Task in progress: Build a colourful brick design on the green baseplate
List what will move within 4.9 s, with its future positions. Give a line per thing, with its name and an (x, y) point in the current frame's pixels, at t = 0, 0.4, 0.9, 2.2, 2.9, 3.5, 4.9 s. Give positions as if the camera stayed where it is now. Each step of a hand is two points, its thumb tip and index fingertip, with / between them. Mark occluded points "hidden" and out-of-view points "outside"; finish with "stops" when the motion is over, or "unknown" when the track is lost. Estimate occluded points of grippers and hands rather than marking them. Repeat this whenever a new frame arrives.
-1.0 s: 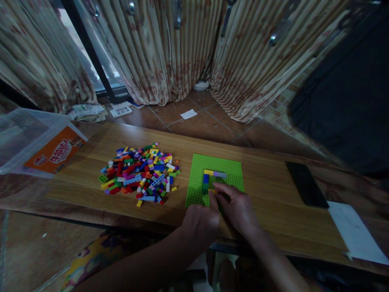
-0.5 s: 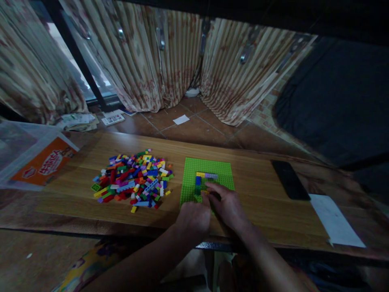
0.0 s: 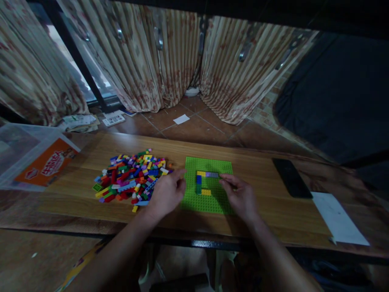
left hand: (183, 180)/(188, 172) (174, 169)/(177, 163) (147, 153)/(149, 148) (104, 152)/(107, 146) (97, 152)/(101, 146) (97, 151)/(101, 146) (93, 152)/(97, 146)
right hand: (222, 181)/(219, 177) (210, 190)/(207, 194) (209, 192)/(209, 194) (125, 197)/(121, 186) (155, 179)/(151, 176) (148, 185)/(145, 183) (134, 178)/(132, 176)

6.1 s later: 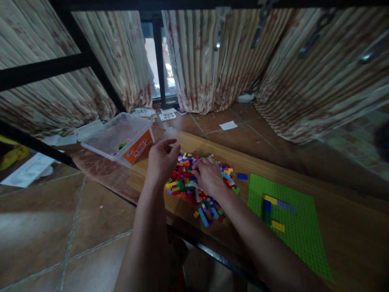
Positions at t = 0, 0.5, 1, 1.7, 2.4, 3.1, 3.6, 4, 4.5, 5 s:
dark green brick: hidden (193, 168) (269, 214) (300, 230) (300, 226) (321, 224) (293, 230) stops
left hand: (181, 147)/(180, 141) (184, 147)/(182, 141) (219, 159)/(215, 153) (261, 204)/(263, 196) (297, 233)/(299, 236) (242, 187)/(246, 188) (230, 186)/(234, 189) (228, 187)/(234, 187) (276, 231)/(281, 229) (276, 249)/(283, 229)
right hand: (194, 172)/(194, 172) (195, 172)/(191, 166) (273, 223)/(267, 212) (301, 234)/(293, 225) (303, 236)/(293, 221) (320, 226)/(308, 214) (298, 235)/(291, 230) (297, 233)/(290, 226) (295, 234)/(287, 226) (299, 237)/(292, 223)

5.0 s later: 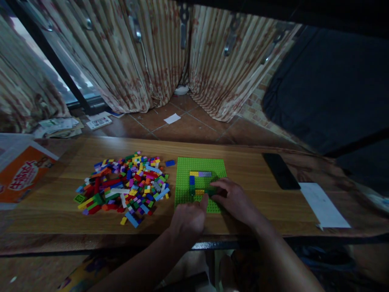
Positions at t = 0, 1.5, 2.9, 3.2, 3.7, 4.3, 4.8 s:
dark blue brick: (170, 163) (170, 163) (170, 163) (170, 163) (170, 166) (225, 173) (211, 178)
left hand: (200, 214)/(206, 195) (201, 206)/(204, 190) (27, 154)/(36, 152) (20, 157)/(26, 153) (36, 154)/(43, 151) (172, 174)/(177, 169) (194, 189)/(198, 185)
right hand: (214, 196)/(209, 188) (216, 192)/(213, 182) (119, 226)/(113, 229) (125, 218)/(118, 219) (170, 168)/(166, 164) (223, 175)/(223, 170) (211, 180)/(213, 174)

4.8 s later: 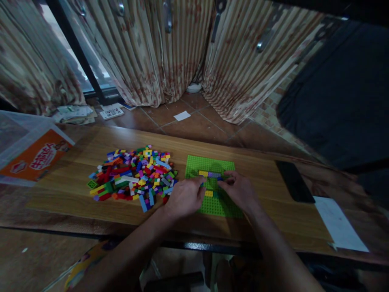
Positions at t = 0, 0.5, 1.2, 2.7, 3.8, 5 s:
left hand: (203, 189)/(206, 185) (202, 187)/(204, 183) (219, 200)/(219, 184) (219, 197)/(220, 183) (178, 160)/(180, 156) (142, 142)/(141, 157)
right hand: (219, 181)/(222, 176) (224, 174)/(224, 173) (222, 178)/(224, 184) (219, 177)/(224, 185) (218, 193)/(226, 197) (191, 198)/(188, 199)

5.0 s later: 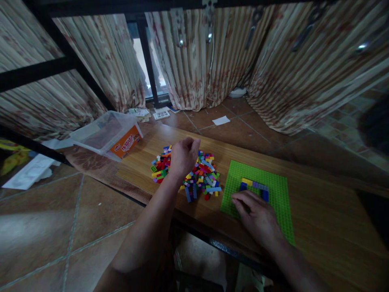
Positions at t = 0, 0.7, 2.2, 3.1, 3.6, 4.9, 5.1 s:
small yellow brick: hidden hidden (259, 187) (287, 196) (280, 196) (230, 228) (230, 228)
left hand: (199, 141)/(195, 153) (190, 157)/(190, 158) (246, 190)/(241, 186) (244, 183)/(241, 188) (245, 188)/(245, 190) (239, 187)/(242, 180) (247, 196)/(251, 182)
right hand: (235, 200)/(230, 201) (223, 209)/(217, 207) (245, 193)/(245, 189) (278, 200)/(275, 196) (271, 201)/(267, 197) (247, 193)/(245, 181) (245, 194)/(241, 182)

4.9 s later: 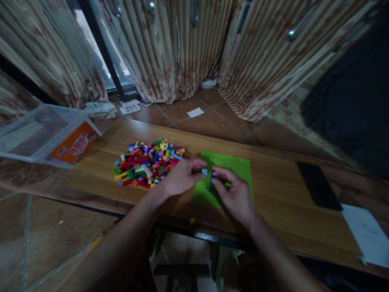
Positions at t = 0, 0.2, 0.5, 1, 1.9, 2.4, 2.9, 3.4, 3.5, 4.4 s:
small light blue brick: (204, 172) (212, 178) (213, 180) (243, 184) (232, 185) stops
left hand: (206, 177)/(209, 170) (214, 184)/(218, 170) (215, 185)/(218, 170) (186, 210)/(185, 215) (184, 224)/(180, 221) (168, 170)/(164, 164) (209, 182)/(209, 178) (210, 184)/(214, 175) (210, 184)/(214, 175) (213, 186)/(215, 175)
right hand: (215, 181)/(212, 170) (213, 183)/(208, 172) (213, 186)/(208, 178) (245, 189)/(242, 185) (236, 188)/(231, 183) (232, 183)/(234, 187) (230, 183)/(234, 186) (240, 176)/(241, 186) (242, 174)/(244, 186) (230, 180)/(237, 187)

